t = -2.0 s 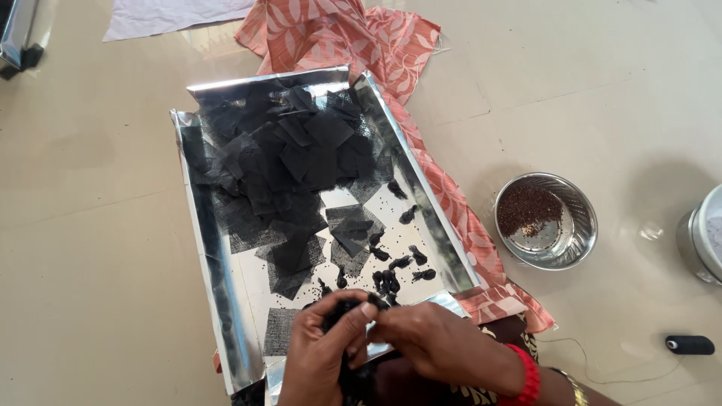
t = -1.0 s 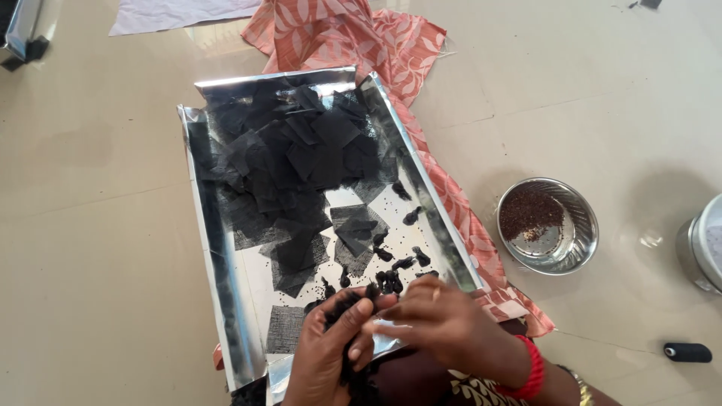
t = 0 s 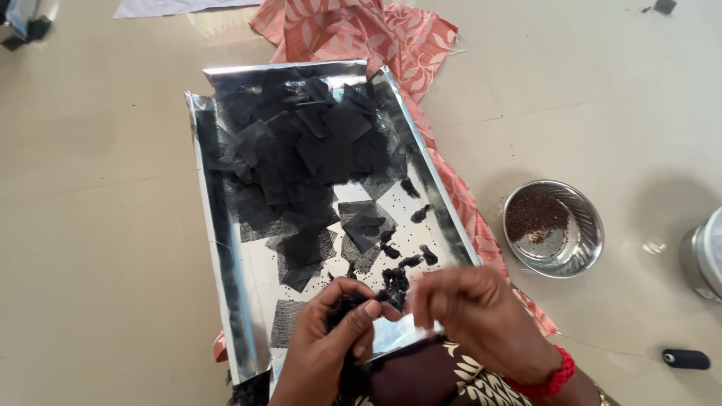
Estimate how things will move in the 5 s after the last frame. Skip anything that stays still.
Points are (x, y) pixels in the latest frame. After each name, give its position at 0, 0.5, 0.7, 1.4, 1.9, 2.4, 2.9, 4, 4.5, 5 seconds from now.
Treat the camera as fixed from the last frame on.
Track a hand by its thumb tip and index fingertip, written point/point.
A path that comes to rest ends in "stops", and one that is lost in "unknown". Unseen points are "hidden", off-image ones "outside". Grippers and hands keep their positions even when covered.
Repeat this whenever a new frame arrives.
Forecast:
garland of black cloth bundles: (346, 312) (348, 311) (337, 324) (405, 396) (404, 394) (412, 405) (409, 402) (402, 397) (399, 394) (353, 332)
small black cloth bundle: hidden hidden hidden hidden hidden hidden hidden hidden (412, 299) (381, 310)
small black cloth bundle: (334, 291) (334, 291) (334, 291) (334, 291) (334, 291) (334, 291) (353, 292) (377, 307) stops
left hand: (372, 301)/(373, 299) (362, 300)/(369, 297) (356, 319)/(357, 313) (419, 405)/(419, 398) outside/(426, 398) outside outside outside/(417, 402) outside/(415, 401) (375, 320)/(378, 318)
right hand: (428, 305)/(411, 294) (408, 338)/(362, 320) (500, 285)/(465, 273) (462, 274)/(442, 251) (403, 282)/(411, 273) (335, 344)/(343, 319) (355, 301)/(353, 295) (408, 313)/(410, 305) (423, 308)/(411, 294) (402, 327)/(380, 314)

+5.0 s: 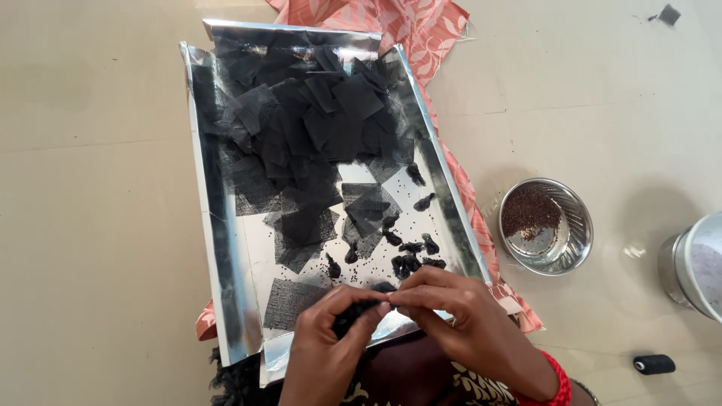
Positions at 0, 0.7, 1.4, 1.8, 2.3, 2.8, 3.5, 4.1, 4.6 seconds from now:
garland of black cloth bundles: (354, 317) (354, 304) (336, 295) (340, 299) (349, 300) (355, 306) (345, 292) (334, 299) (339, 307)
left hand: (378, 305)/(381, 303) (388, 302)/(394, 297) (365, 290)/(358, 288) (368, 297)/(368, 296) (373, 299)/(376, 295) (382, 304)/(384, 296) (373, 290)/(373, 282) (358, 288)/(365, 286) (378, 304)/(371, 301)
right hand: (408, 313)/(387, 299) (404, 303)/(411, 275) (393, 324)/(379, 289) (416, 297)/(407, 307) (420, 267)/(407, 261) (399, 321)/(382, 308) (398, 296)/(366, 262) (532, 257)/(516, 250) (428, 341)/(410, 339)

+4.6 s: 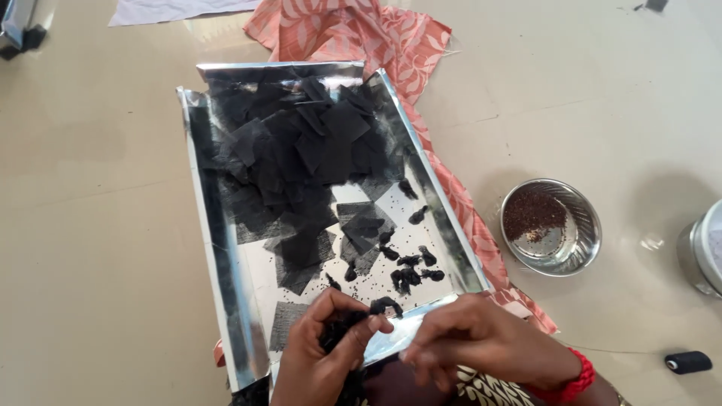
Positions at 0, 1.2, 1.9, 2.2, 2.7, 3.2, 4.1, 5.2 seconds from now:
garland of black cloth bundles: (340, 328) (332, 346) (375, 387) (373, 381) (377, 376) (377, 374) (369, 354) (356, 340)
left hand: (377, 322)/(371, 320) (366, 346)/(364, 340) (401, 394)/(403, 392) (398, 385)/(399, 385) (404, 379)/(403, 380) (401, 378)/(404, 378) (398, 348)/(400, 356) (387, 332)/(387, 330)
right hand: (428, 356)/(411, 355) (537, 306)/(532, 303) (406, 302)/(386, 282) (428, 274)/(416, 256) (423, 274)/(411, 265) (422, 275)/(413, 267) (430, 311)/(412, 288) (399, 329)/(398, 299)

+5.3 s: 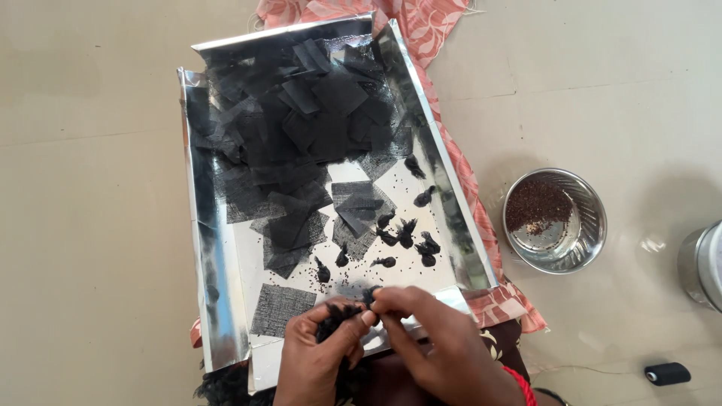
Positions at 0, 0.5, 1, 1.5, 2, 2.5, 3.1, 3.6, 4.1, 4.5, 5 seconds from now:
garland of black cloth bundles: (337, 321) (326, 319) (326, 322) (328, 324) (316, 316) (319, 321) (322, 316) (318, 311) (336, 319) (334, 313) (363, 298)
small black cloth bundle: hidden hidden hidden (383, 279) (379, 271) (374, 289) (353, 311) (350, 312) (365, 318) (366, 310) hidden
left hand: (368, 318)/(367, 315) (349, 314)/(341, 312) (351, 325)/(341, 321) (355, 332)/(346, 329) (337, 309)/(340, 295) (347, 314)/(354, 310) (349, 309)/(351, 306) (341, 309)/(338, 303) (354, 316)/(359, 310) (354, 307)/(354, 302) (378, 301)/(382, 289)
right hand: (387, 324)/(385, 291) (390, 317)/(382, 299) (413, 295)/(404, 280) (393, 288)/(388, 282) (415, 276)/(410, 262) (387, 290)/(386, 286) (366, 330)/(361, 314) (370, 329)/(363, 330) (374, 337)/(358, 326) (411, 287)/(403, 297) (420, 288)/(404, 278)

